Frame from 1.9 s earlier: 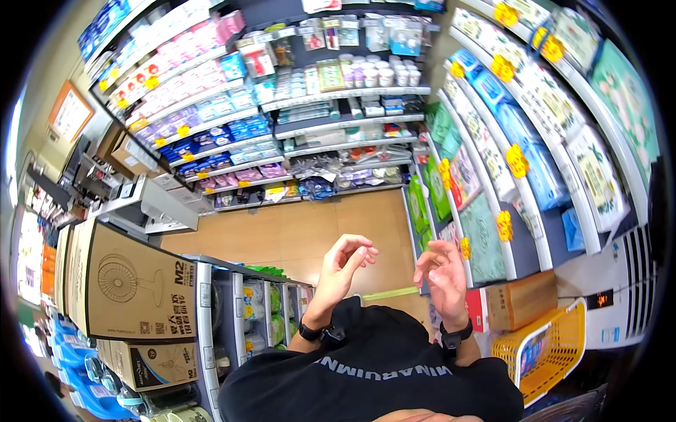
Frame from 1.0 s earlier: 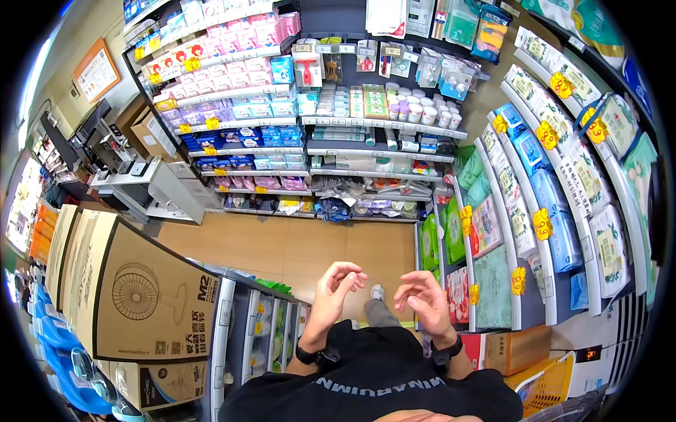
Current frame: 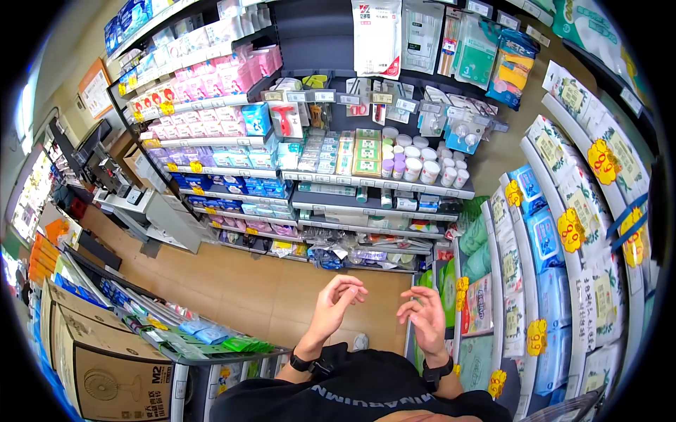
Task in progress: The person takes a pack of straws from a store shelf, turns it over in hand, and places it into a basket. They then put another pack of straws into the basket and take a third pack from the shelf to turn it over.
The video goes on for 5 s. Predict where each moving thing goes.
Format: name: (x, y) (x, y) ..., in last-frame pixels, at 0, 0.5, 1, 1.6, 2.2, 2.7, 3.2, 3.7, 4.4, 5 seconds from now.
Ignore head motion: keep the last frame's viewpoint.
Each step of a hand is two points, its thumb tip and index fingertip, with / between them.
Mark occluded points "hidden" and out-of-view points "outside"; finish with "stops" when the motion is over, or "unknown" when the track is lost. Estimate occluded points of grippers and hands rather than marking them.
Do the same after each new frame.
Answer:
white pack of bent straws: (376, 35) (376, 35) (376, 35) (373, 34) (377, 36) (377, 35) (376, 37) (377, 42) (384, 115) (400, 192)
left hand: (356, 289)/(360, 284) (351, 251)/(354, 249) (348, 150)/(351, 145) (361, 79)/(354, 69) (364, 77)/(359, 71) (365, 73)/(365, 68) (363, 74)/(362, 68) (365, 87)/(362, 75) (365, 154)/(363, 144) (374, 233)/(372, 221)
right hand: (412, 316)/(415, 288) (408, 265)/(405, 245) (405, 166)/(406, 148) (396, 88)/(401, 76) (400, 81)/(410, 76) (400, 78)/(400, 71) (403, 82)/(401, 75) (405, 95)/(404, 89) (409, 187)/(409, 178) (427, 260)/(426, 241)

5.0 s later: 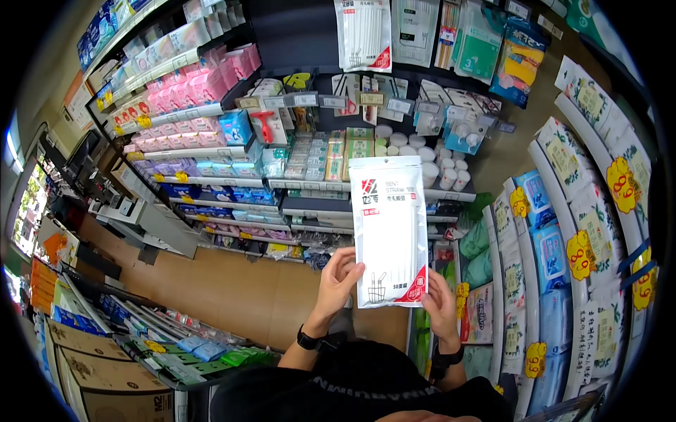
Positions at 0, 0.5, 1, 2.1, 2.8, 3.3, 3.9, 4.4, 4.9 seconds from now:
white pack of bent straws: (389, 232) (409, 271) (415, 276) (414, 277) (400, 288) (394, 300) (402, 294) (406, 290) (399, 296)
left hand: (362, 265)/(360, 250) (376, 300)/(376, 285) (379, 302)/(382, 288) (375, 297)/(381, 286) (390, 313)/(395, 286) (389, 318)/(393, 284) (398, 322)/(378, 283) (376, 297)/(378, 280) (368, 296)/(372, 285)
right hand: (421, 295)/(421, 271) (433, 319)/(436, 299) (436, 319)/(444, 297) (433, 321)/(441, 300) (405, 323)/(414, 298) (398, 328)/(403, 308) (417, 323)/(419, 304) (428, 316)/(430, 301) (427, 321)/(432, 303)

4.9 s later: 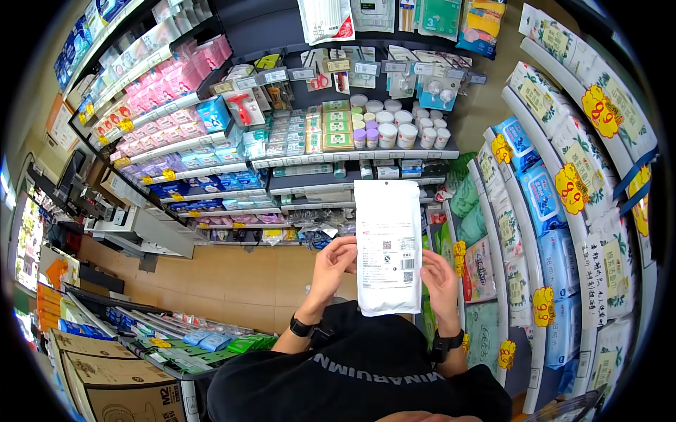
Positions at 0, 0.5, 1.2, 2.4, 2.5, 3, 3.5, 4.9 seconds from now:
white pack of bent straws: (388, 248) (384, 247) (383, 246) (384, 249) (384, 249) (380, 252) (383, 256) (388, 263)
left hand: (355, 251)/(359, 240) (351, 252)/(354, 238) (349, 250)/(352, 238) (351, 253)/(356, 244) (350, 252)/(356, 244) (354, 255)/(361, 244) (374, 264)/(387, 258) (361, 270)/(360, 263)
right hand: (421, 271)/(423, 252) (417, 273)/(420, 253) (416, 273)/(418, 253) (417, 276)/(421, 253) (417, 276)/(422, 253) (412, 278)/(411, 262) (390, 289)/(393, 265) (419, 286)/(424, 263)

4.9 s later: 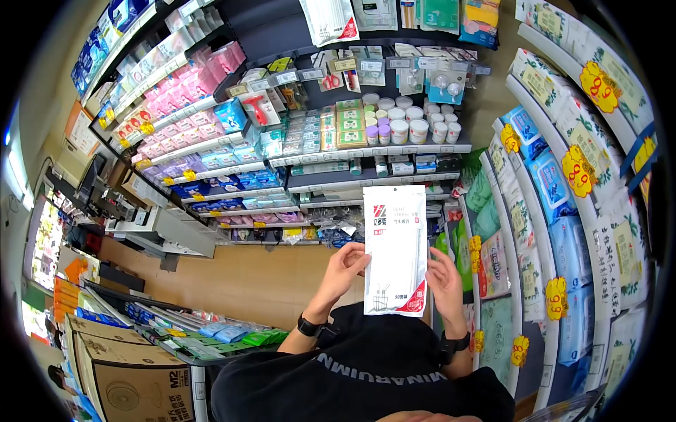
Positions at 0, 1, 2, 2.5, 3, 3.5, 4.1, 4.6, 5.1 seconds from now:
white pack of bent straws: (395, 250) (332, 338) (398, 416) outside hidden hidden outside stops
left hand: (368, 258)/(369, 251) (314, 336)/(317, 327) (376, 399)/(380, 392) outside outside outside outside outside outside
right hand: (426, 273)/(431, 251) (370, 361)/(374, 339) outside/(418, 421) outside outside unknown

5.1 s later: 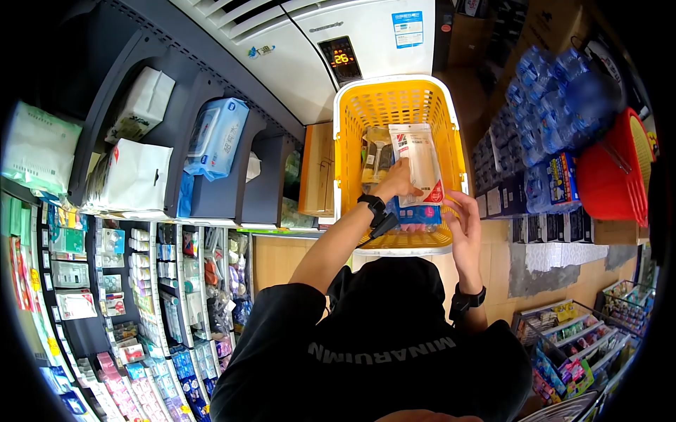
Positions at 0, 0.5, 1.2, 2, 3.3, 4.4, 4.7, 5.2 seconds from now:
white pack of bent straws: (417, 165) (409, 167) (299, 261) hidden hidden hidden hidden hidden
left hand: (421, 196)/(404, 160) (421, 181)/(407, 150) (233, 308)/(218, 285) (213, 408)/(205, 402) (148, 339)/(147, 332) (118, 343)/(116, 338) stops
right hand: (447, 215)/(453, 194) (430, 224)/(434, 197) (272, 296)/(258, 265) (206, 392)/(193, 384) (147, 310)/(143, 306) (107, 312)/(106, 310) (94, 303)/(88, 297) (90, 300)/(89, 293)

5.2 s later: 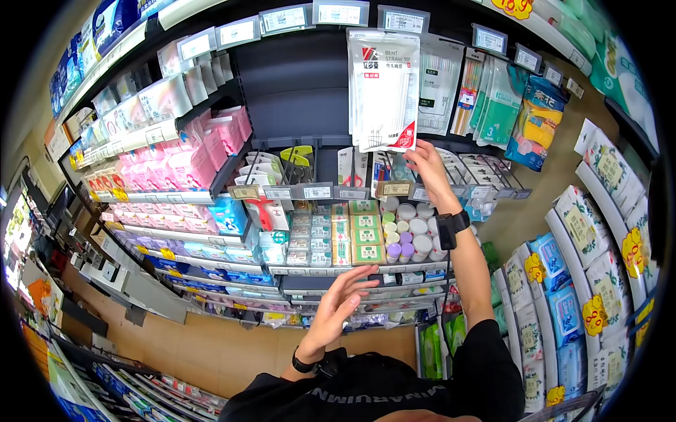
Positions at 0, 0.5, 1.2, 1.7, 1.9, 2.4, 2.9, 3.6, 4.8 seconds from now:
white pack of bent straws: (387, 93) (388, 97) (399, 106) (413, 118) (420, 120) (430, 209) (442, 298) (472, 371) (481, 395)
left hand: (360, 296)/(367, 266) (358, 298)/(369, 271) (362, 287)/(367, 263) (367, 284)/(374, 262) (375, 288)/(382, 267) (374, 294)/(379, 275) (404, 325)/(403, 309) (429, 386)/(428, 375) (435, 405)/(435, 391)
right hand: (409, 151)/(412, 141) (413, 156)/(407, 154) (435, 170)/(425, 162) (458, 185)/(445, 176) (464, 189)/(450, 179) (463, 270)/(453, 260) (460, 344)/(453, 338) (476, 391)/(478, 368) (481, 408)/(490, 384)

